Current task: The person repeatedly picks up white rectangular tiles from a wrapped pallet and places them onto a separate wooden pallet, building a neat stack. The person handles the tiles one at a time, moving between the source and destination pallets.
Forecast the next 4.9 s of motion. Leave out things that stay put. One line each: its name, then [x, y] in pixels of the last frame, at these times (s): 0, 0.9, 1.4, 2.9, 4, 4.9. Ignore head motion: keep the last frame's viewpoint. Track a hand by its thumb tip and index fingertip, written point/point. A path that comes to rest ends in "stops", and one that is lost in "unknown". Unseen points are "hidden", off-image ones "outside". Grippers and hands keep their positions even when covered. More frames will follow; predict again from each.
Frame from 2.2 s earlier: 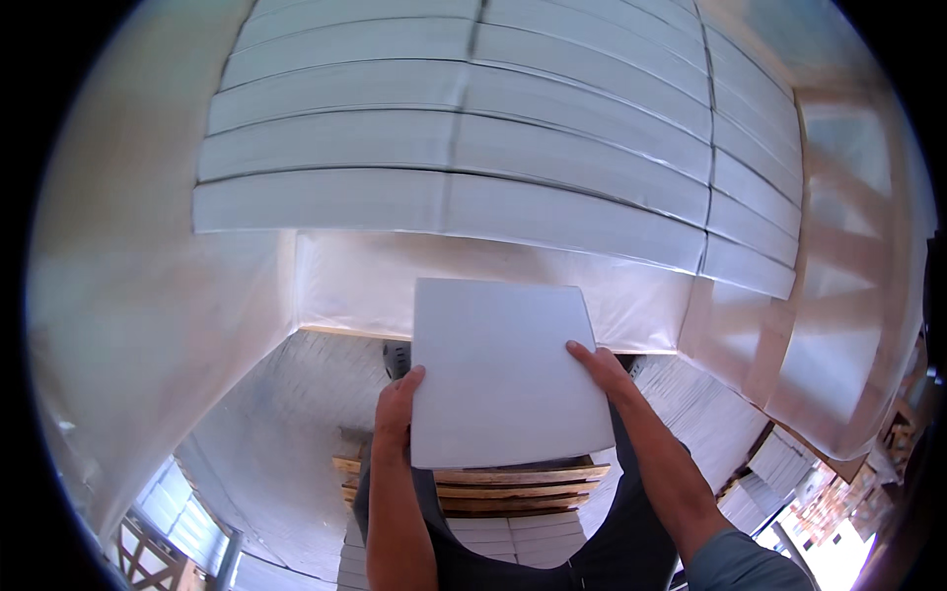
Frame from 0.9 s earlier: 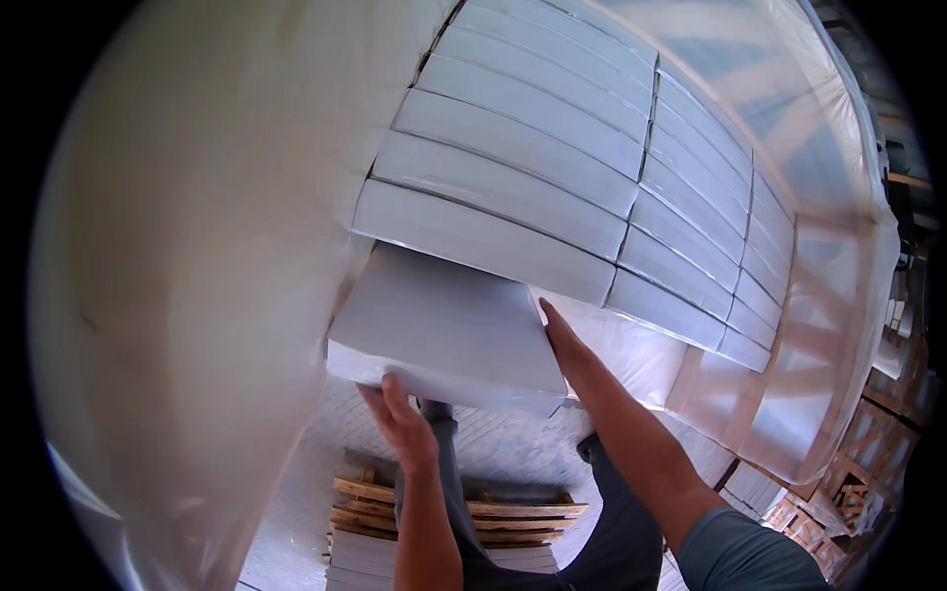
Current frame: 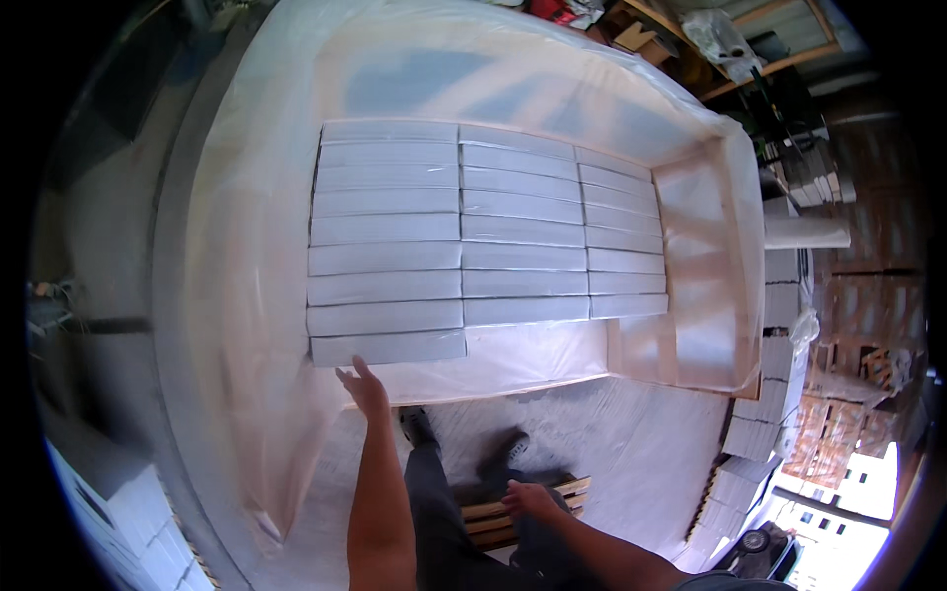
left hand: [355, 359]/[341, 367] [410, 509]/[404, 515] [429, 410]/[413, 404] [553, 492]/[539, 479] [473, 503]/[473, 484] [470, 567]/[464, 552]
right hand: [512, 480]/[507, 491] [617, 523]/[605, 531] [540, 575]/[525, 578] outside outside outside

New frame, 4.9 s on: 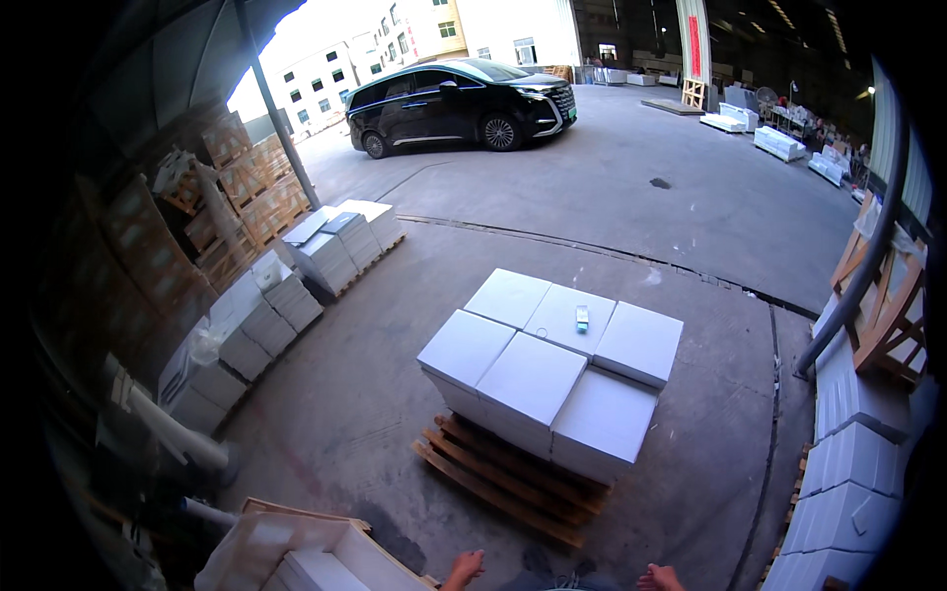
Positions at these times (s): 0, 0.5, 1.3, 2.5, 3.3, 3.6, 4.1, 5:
flat white square tile box: [607, 415] [607, 415] [607, 415] [603, 414] [600, 418] [601, 417] [599, 417] [604, 441]
left hand: [483, 552]/[482, 557] [465, 560]/[466, 567] [602, 479]/[601, 485] [618, 463]/[619, 479] [609, 469]/[622, 465] [607, 472]/[620, 469] [603, 471]/[618, 468] [583, 483]/[587, 490]
right hand: [647, 566]/[645, 575] [650, 552]/[646, 563] [649, 415]/[654, 417] [643, 404]/[646, 409] [649, 401]/[653, 418] [648, 400]/[658, 401] [648, 396]/[654, 394] [667, 431]/[669, 435]

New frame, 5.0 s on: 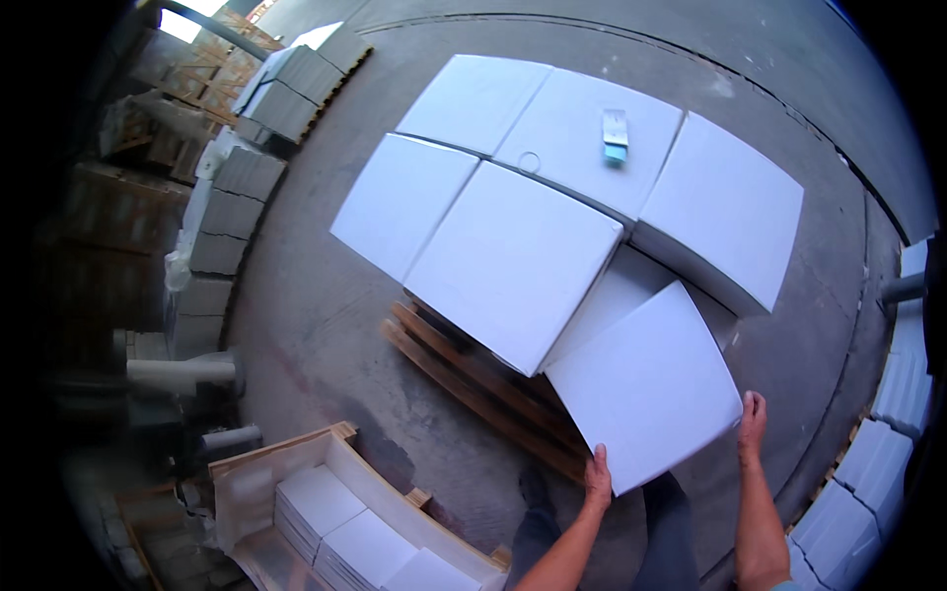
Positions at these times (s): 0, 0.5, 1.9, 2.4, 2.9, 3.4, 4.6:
flat white square tile box: [645, 387] [652, 401] [459, 571] [389, 550] [370, 527] [375, 536] [348, 545]
left hand: [598, 447]/[606, 445] [595, 449]/[603, 456] [482, 586]/[504, 577] [435, 572]/[455, 563] [407, 556]/[431, 547] [417, 558]/[430, 547] [417, 576]/[429, 571]
right hand: [749, 394]/[749, 394] [720, 398]/[724, 411] [458, 543]/[495, 524] [362, 518]/[381, 505] [350, 498]/[361, 476] [354, 516]/[361, 498] [334, 519]/[352, 518]

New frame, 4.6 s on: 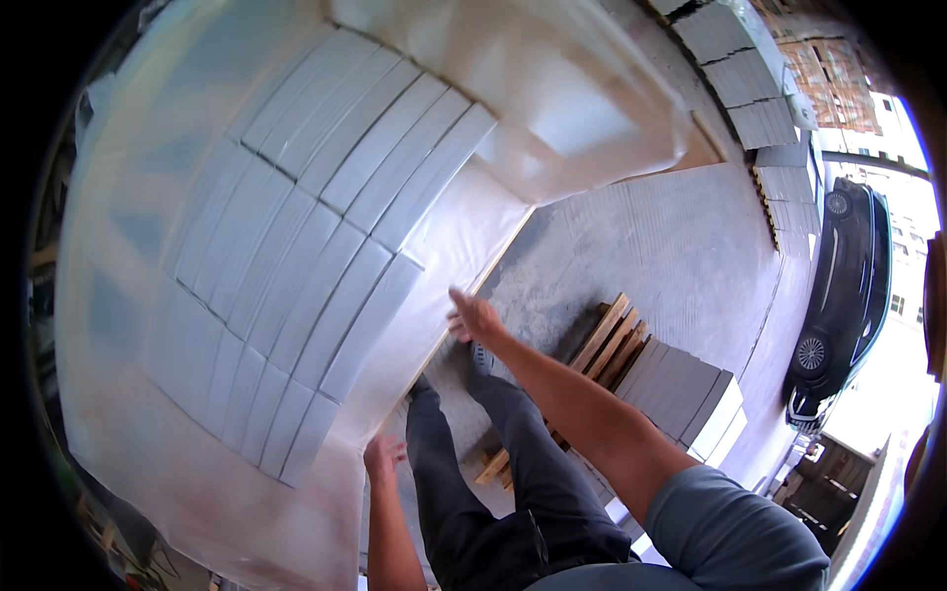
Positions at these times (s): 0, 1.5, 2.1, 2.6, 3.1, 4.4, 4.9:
left hand: [382, 434]/[385, 433] [439, 414]/[432, 400] [541, 475]/[531, 470] [584, 460]/[573, 456] [582, 491]/[573, 486] [554, 544]/[569, 539] [555, 548]/[565, 541]
right hand: [452, 291]/[450, 315] [514, 556]/[496, 551] [506, 577]/[491, 572] [504, 585]/[489, 578] [530, 578]/[517, 573] [580, 541]/[565, 538] [582, 549]/[577, 553]

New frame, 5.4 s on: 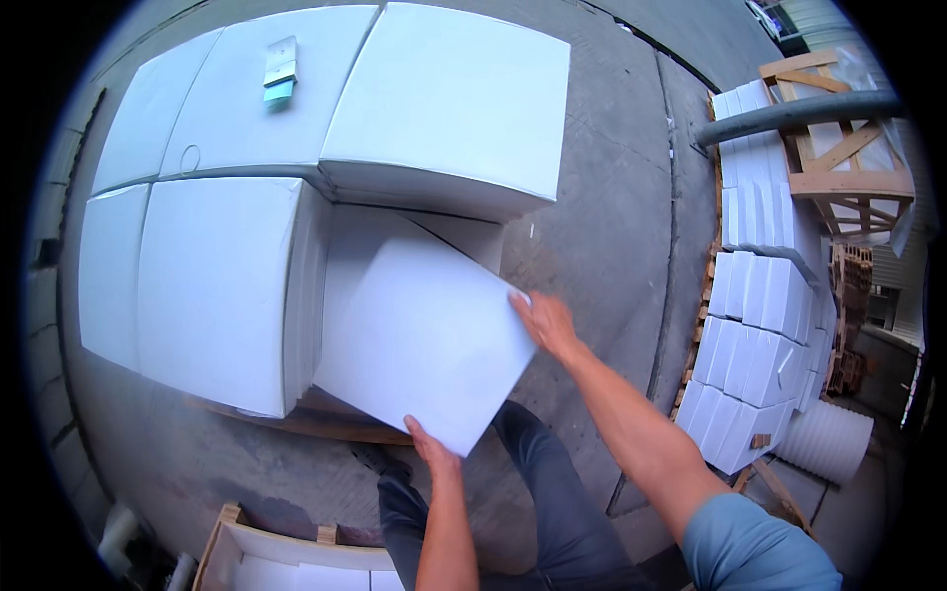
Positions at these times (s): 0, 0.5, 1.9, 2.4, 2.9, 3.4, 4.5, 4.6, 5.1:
flat white square tile box: [425, 332] [450, 380] [300, 569] [246, 545] [249, 556] stops
left hand: [408, 418]/[419, 406] [410, 435]/[417, 440] outside/[362, 575] [303, 579]/[313, 559] outside/[302, 573] [299, 582]/[302, 566] [290, 577]/[293, 561] [287, 578]/[291, 562] [286, 584]/[287, 568]
right hand: [516, 299]/[530, 309] [532, 362]/[540, 366] [251, 584]/[255, 559] [198, 556]/[195, 532] [207, 562]/[203, 540] [228, 564]/[223, 546] [215, 565]/[220, 553] [221, 563]/[223, 551] [223, 572]/[220, 554]

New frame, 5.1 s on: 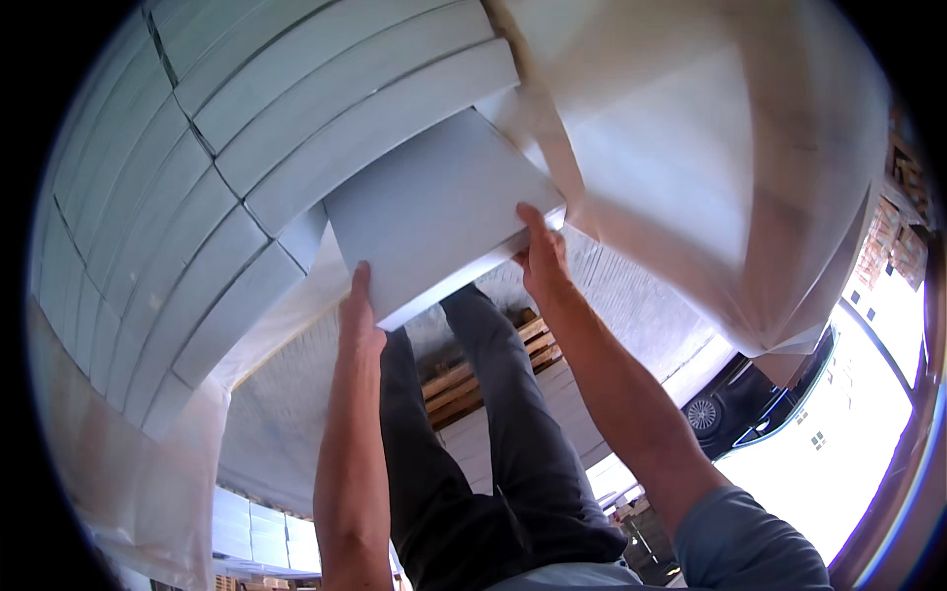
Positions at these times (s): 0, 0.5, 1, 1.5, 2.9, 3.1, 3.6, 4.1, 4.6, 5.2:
flat white square tile box: [440, 216] [417, 173] [412, 155] [412, 155] [412, 155] [412, 155] hidden hidden hidden hidden
left hand: [362, 263]/[372, 266] [317, 268]/[325, 246] [330, 380]/[337, 375] [282, 445]/[290, 439] [390, 400]/[377, 372] [419, 393]/[406, 371] [445, 460]/[436, 446] [426, 474]/[415, 458] [484, 480]/[479, 480] [507, 524]/[512, 513]
right hand: [526, 207]/[524, 212] [470, 131]/[461, 143] [452, 233]/[456, 240] [537, 426]/[535, 430] [392, 530]/[378, 529] [363, 532]/[349, 527] [337, 538]/[326, 530] [336, 542]/[327, 535] [350, 542]/[342, 535] [382, 530]/[370, 523]

